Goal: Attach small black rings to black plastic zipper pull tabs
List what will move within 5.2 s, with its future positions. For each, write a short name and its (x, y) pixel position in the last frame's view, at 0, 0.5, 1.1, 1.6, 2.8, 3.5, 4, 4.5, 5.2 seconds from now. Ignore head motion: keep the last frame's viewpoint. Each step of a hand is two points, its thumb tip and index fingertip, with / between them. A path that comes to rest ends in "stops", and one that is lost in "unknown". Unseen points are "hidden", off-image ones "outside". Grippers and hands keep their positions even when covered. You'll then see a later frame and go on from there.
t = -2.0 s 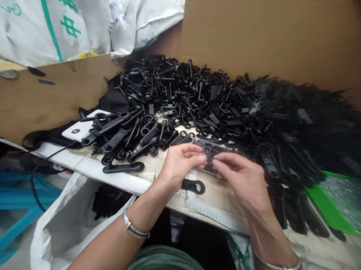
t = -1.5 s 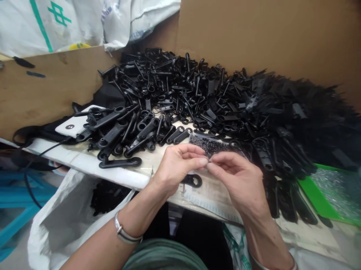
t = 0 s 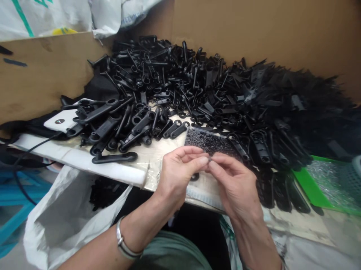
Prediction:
black plastic pull tab: (193, 177) (193, 177) (183, 174) (188, 177) (198, 176) (197, 177) (193, 179) stops
small black ring: (210, 158) (210, 159) (208, 164) (204, 179) (205, 179) (203, 179) (205, 181) (198, 180) hidden
left hand: (212, 158)/(203, 152) (212, 162)/(204, 156) (180, 170)/(189, 161) (179, 184)/(186, 178) (193, 173)/(199, 179) (191, 174)/(198, 177) (184, 185)/(190, 182) (184, 186)/(189, 183) (182, 184)/(189, 182)
right hand: (209, 163)/(215, 159) (214, 163)/(211, 161) (211, 168)/(209, 167) (209, 181)/(205, 183) (210, 182)/(207, 183) (206, 182)/(203, 183) (209, 183)/(205, 184) (202, 184)/(198, 184) (200, 183)/(195, 184)

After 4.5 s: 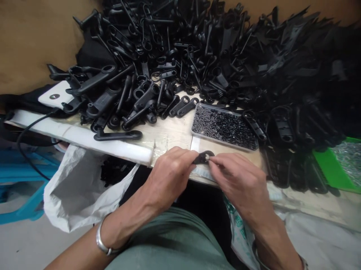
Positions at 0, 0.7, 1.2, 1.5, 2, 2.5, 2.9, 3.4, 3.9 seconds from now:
left hand: (192, 164)/(198, 162) (190, 163)/(198, 161) (188, 163)/(198, 162) (188, 162)/(198, 162) (193, 161)/(198, 164) (186, 165)/(200, 168) (185, 164)/(197, 171) (188, 161)/(209, 157) (184, 170)/(214, 166)
right hand: (213, 163)/(209, 162) (210, 162)/(205, 163) (210, 159)/(212, 168) (219, 163)/(210, 168) (216, 159)/(209, 164) (208, 156)/(216, 168) (220, 161)/(214, 169) (232, 155)/(226, 148) (226, 159)/(218, 150)

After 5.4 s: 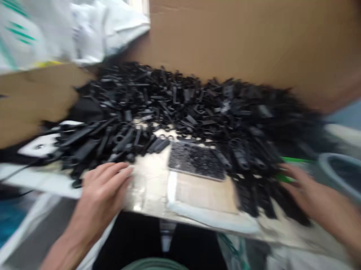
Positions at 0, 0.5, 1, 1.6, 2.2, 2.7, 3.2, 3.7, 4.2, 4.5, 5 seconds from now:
black plastic pull tab: hidden hidden (137, 148) (164, 188) (163, 187) (163, 189) (162, 187) (169, 187) stops
left hand: (126, 182)/(134, 174) (136, 149)/(132, 151) (142, 158)/(142, 157) (158, 201)/(159, 198) (153, 197)/(159, 200) (151, 196)/(159, 200) (152, 195)/(159, 198) (150, 179)/(155, 184) (168, 174)/(170, 182) (169, 172)/(168, 181) (172, 164)/(176, 171)

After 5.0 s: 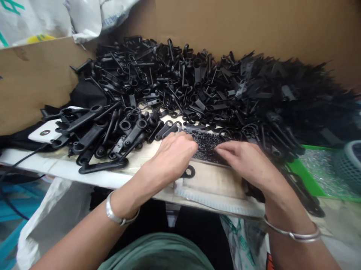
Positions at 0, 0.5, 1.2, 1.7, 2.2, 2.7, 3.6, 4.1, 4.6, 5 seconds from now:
black plastic pull tab: (185, 173) (185, 173) (185, 173) (185, 173) (185, 173) hidden hidden (177, 175) (179, 180) (178, 179)
small black ring: hidden hidden (204, 149) (202, 157) (203, 162) (204, 165) (201, 163) (200, 169) (194, 177) (195, 175)
left hand: (182, 151)/(185, 158) (189, 145)/(189, 154) (194, 149)/(195, 154) (199, 157)/(200, 162) (200, 163)/(202, 168) (201, 167)/(204, 171) (198, 166)/(204, 172) (173, 179)/(176, 170) (172, 187)/(176, 182) (173, 186)/(175, 182)
right hand: (221, 148)/(214, 152) (214, 154)/(210, 154) (207, 151)/(206, 149) (207, 159)/(204, 153) (209, 163)/(208, 159) (205, 166)/(206, 163) (207, 169)/(200, 164) (204, 172)/(201, 171) (197, 180)/(195, 181) (197, 178)/(195, 180)

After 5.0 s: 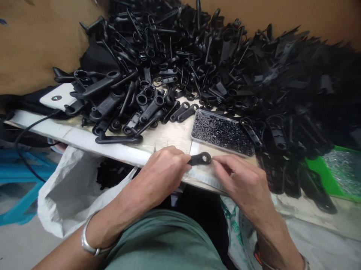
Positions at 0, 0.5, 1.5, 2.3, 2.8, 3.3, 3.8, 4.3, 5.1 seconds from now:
small black ring: (213, 158) (203, 158) hidden hidden hidden hidden hidden hidden hidden
left hand: (188, 166)/(189, 164) (188, 166)/(187, 167) (183, 167)/(188, 171) (178, 173)/(199, 168) (182, 174)/(195, 170) (184, 175)/(196, 171) (180, 173)/(197, 167) (181, 172)/(195, 168) (180, 169)/(190, 171)
right hand: (215, 161)/(212, 163) (207, 163)/(203, 165) (206, 160)/(207, 172) (216, 165)/(209, 173) (216, 169)/(207, 172) (218, 169)/(207, 173) (208, 162)/(208, 171) (207, 161)/(210, 169) (213, 167)/(200, 170)

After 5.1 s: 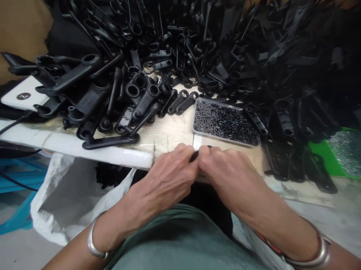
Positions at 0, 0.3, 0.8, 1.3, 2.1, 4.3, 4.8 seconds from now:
black plastic pull tab: (196, 154) (197, 153) (201, 152) (208, 156) (215, 160) (326, 164) hidden
left hand: (184, 167)/(194, 168) (181, 165)/(199, 163) (183, 164)/(203, 160) (191, 172)/(215, 163) (211, 175)/(218, 165) unknown
right hand: (219, 162)/(206, 166) (212, 153)/(216, 164) (236, 161)/(228, 156) (229, 156)/(220, 145) (230, 160)/(223, 144) (353, 143)/(339, 131) unknown

